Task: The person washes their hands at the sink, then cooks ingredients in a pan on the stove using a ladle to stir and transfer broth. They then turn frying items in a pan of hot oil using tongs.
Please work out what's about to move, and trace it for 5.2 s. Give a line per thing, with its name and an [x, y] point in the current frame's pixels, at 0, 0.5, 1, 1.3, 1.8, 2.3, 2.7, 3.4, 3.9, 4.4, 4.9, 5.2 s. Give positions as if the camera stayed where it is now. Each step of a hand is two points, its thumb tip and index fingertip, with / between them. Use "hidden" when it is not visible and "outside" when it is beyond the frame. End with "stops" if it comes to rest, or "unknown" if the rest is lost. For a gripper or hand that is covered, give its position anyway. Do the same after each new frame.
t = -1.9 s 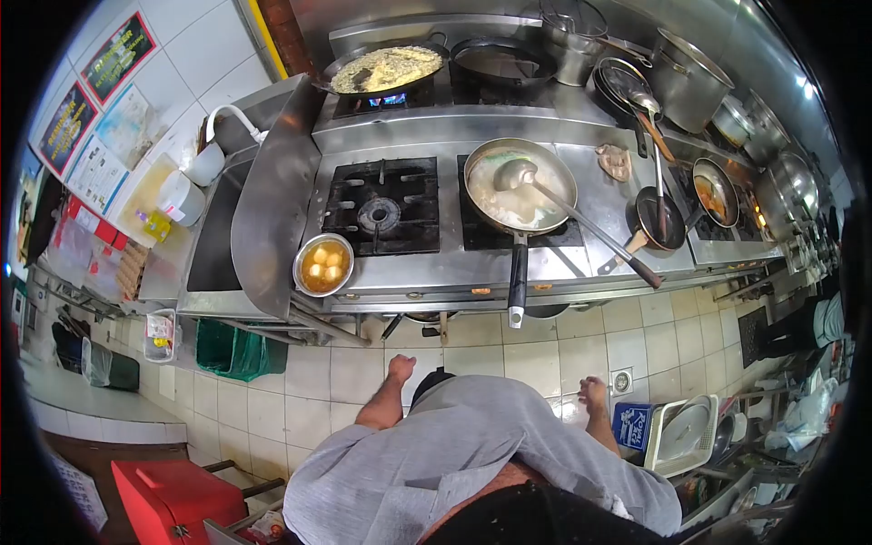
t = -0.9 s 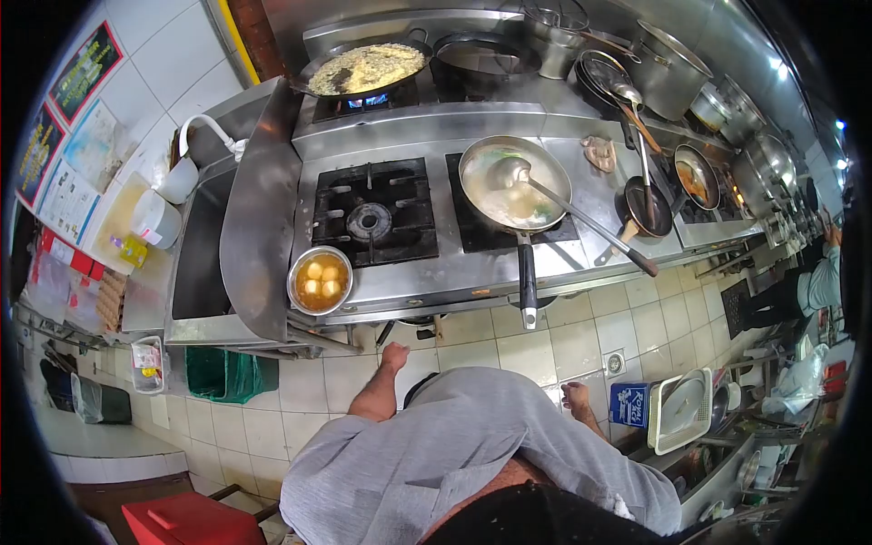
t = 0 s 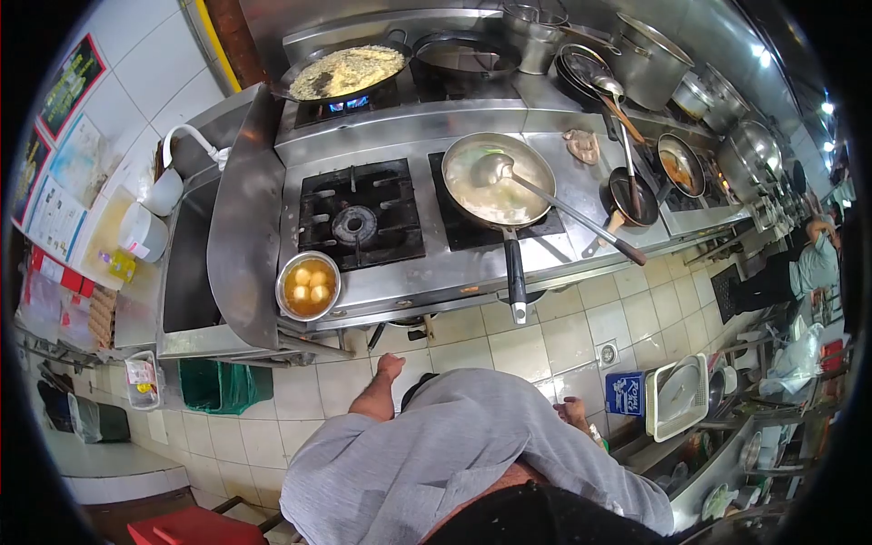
left hand: [406, 357]/[398, 364] [410, 349]/[402, 356] [407, 351]/[399, 354] [404, 352]/[396, 355] [428, 348]/[419, 349] [451, 387]/[444, 385] [448, 404]/[437, 398] [444, 386]/[436, 383] [376, 333]/[375, 341] [427, 364]/[419, 365] [419, 373]/[410, 371] [428, 369]/[418, 367]
right hand: [555, 403]/[562, 396] [556, 403]/[561, 401] [552, 405]/[553, 407] [533, 437]/[541, 434] [542, 449]/[540, 452] [549, 481]/[558, 477] [619, 516]/[633, 519] [612, 534]/[628, 536] [594, 542]/[623, 537] stops

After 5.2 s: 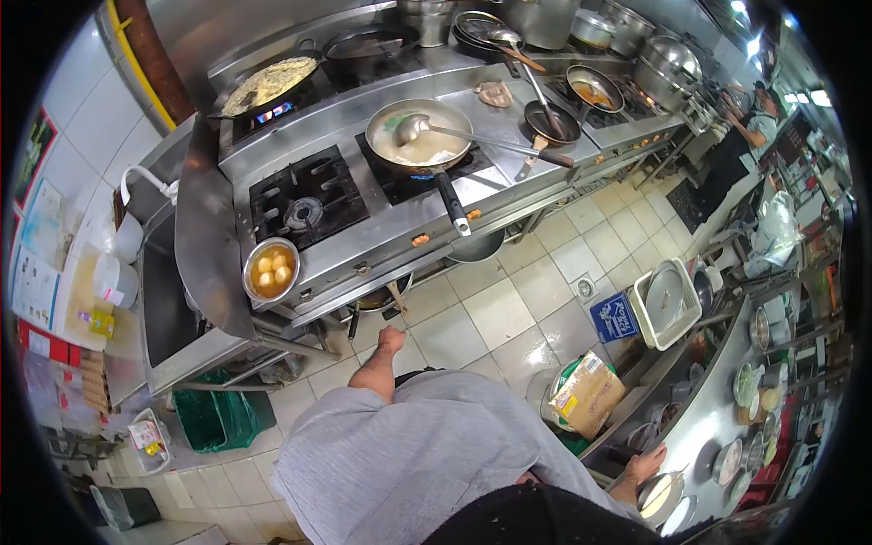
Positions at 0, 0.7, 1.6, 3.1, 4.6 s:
steel ladle with wooden handle: [481, 139] [481, 139] [481, 139] [481, 139] [459, 155]
right hand: [641, 457]/[666, 441] [640, 457]/[666, 441] [641, 456]/[667, 441] [595, 323]/[612, 305] [477, 156]/[472, 155]

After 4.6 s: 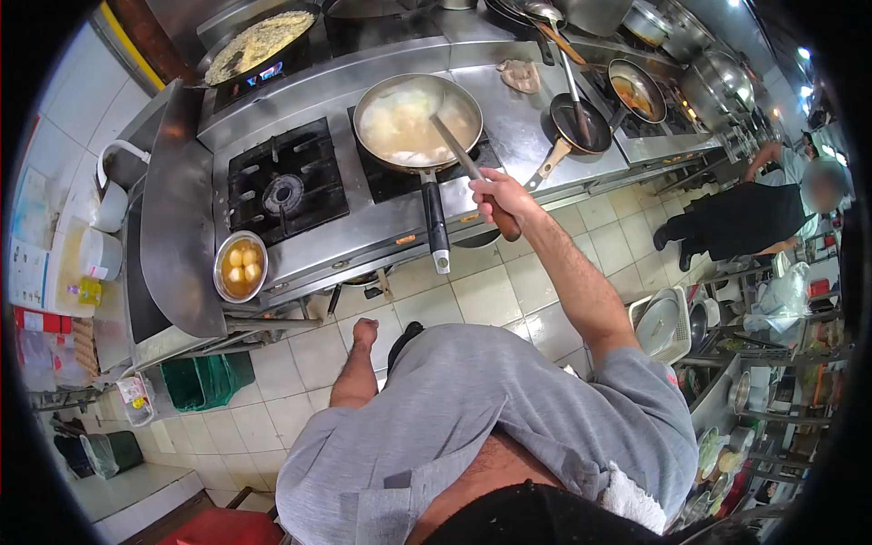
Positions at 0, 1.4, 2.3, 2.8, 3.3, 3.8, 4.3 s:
steel ladle with wooden handle: [461, 155] [464, 196] [468, 200] [525, 262] [661, 522] outside outside
green bok choy piece: hidden [399, 145] [405, 142] [560, 156] [735, 466] outside hidden
left hand: [377, 318]/[373, 320] [378, 318]/[373, 320] [385, 314]/[382, 317] [386, 299]/[380, 302] [433, 316]/[428, 316] [478, 378]/[473, 378] [615, 501]/[613, 496]
right hand: [474, 180]/[471, 172] [512, 260]/[501, 233] [515, 268]/[507, 240] [561, 343]/[554, 316] outside outside outside

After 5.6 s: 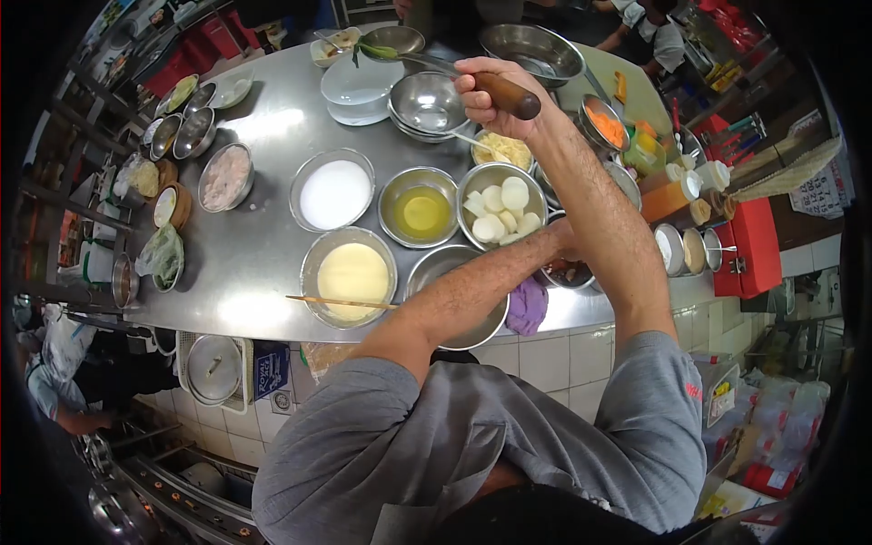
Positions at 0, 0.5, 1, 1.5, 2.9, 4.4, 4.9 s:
steel ladle with wooden handle: [443, 64] [393, 46] [395, 80] [403, 97] outside outside outside
green bok choy piece: [376, 52] [333, 39] [342, 63] [352, 91] hidden hidden hidden
dark mushroom piece: hidden [368, 97] [344, 99] [344, 99] hidden hidden hidden
left hand: [595, 252]/[609, 232] [371, 83]/[368, 77] [342, 87]/[344, 82] [230, 250]/[224, 236] [456, 515]/[452, 514] [508, 507]/[509, 507] [470, 539]/[472, 535]
right hand: [465, 59]/[475, 73] [420, 43]/[429, 54] [417, 92]/[424, 95] [441, 129]/[434, 108] outside outside outside

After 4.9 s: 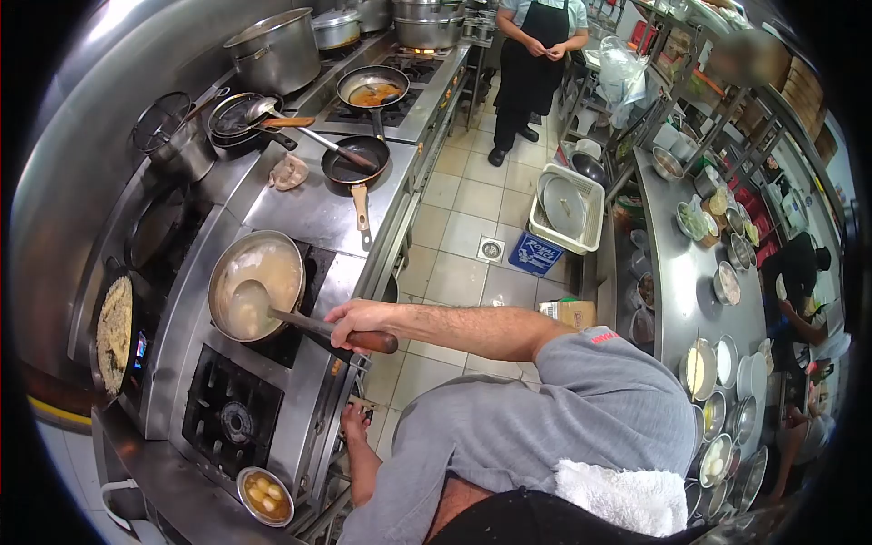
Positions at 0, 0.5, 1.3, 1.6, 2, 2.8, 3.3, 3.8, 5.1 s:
steel ladle with wooden handle: [302, 322] [296, 319] [306, 308] [299, 328] [293, 325] [308, 327] [317, 311] [298, 327] [291, 321]
left hand: [357, 399]/[352, 400] [348, 386]/[348, 390] [340, 360]/[345, 365] [339, 355]/[342, 357] [338, 354]/[343, 356] [353, 392]/[354, 396] [356, 410]/[355, 416] [362, 408]/[358, 412] [358, 414]/[355, 417]
right hand: [337, 340]/[327, 325] [342, 342]/[329, 322] [348, 337]/[338, 308] [338, 346]/[328, 328] [338, 349]/[327, 328] [385, 350]/[359, 325] [388, 335]/[364, 310] [338, 341]/[330, 324] [353, 353]/[335, 325]

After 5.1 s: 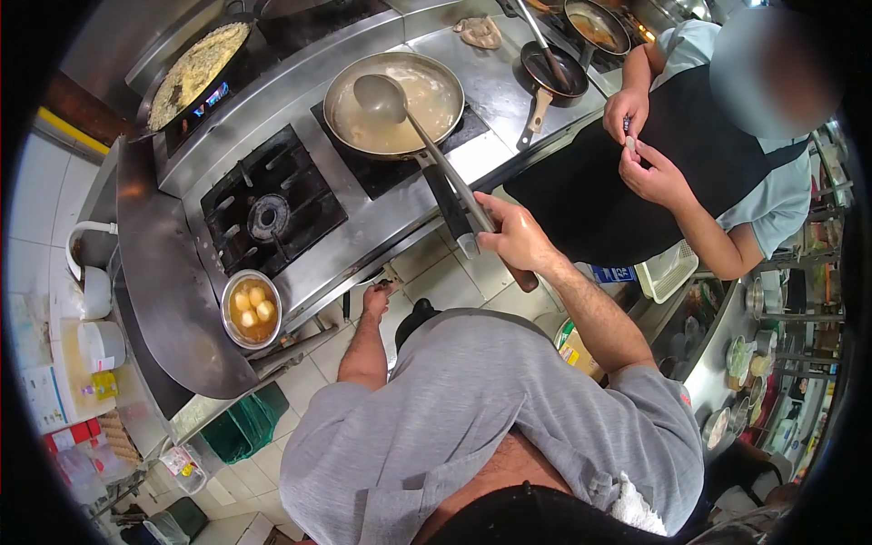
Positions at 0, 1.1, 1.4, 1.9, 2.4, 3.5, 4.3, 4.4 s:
steel ladle with wooden handle: [440, 161] [463, 162] [458, 158] [476, 167] [463, 180] [461, 179] [455, 187] [454, 187]
left hand: [393, 283]/[386, 283] [390, 287]/[382, 289] [392, 288]/[384, 289] [391, 294]/[377, 293] [396, 292]/[384, 293] [393, 297]/[382, 297] stops
right hand: [484, 236]/[481, 196] [501, 229]/[498, 192] [499, 202]/[485, 181] [525, 225]/[512, 196] [518, 262]/[506, 215] [507, 256]/[502, 213] [493, 246]/[484, 216] [491, 251]/[483, 217]

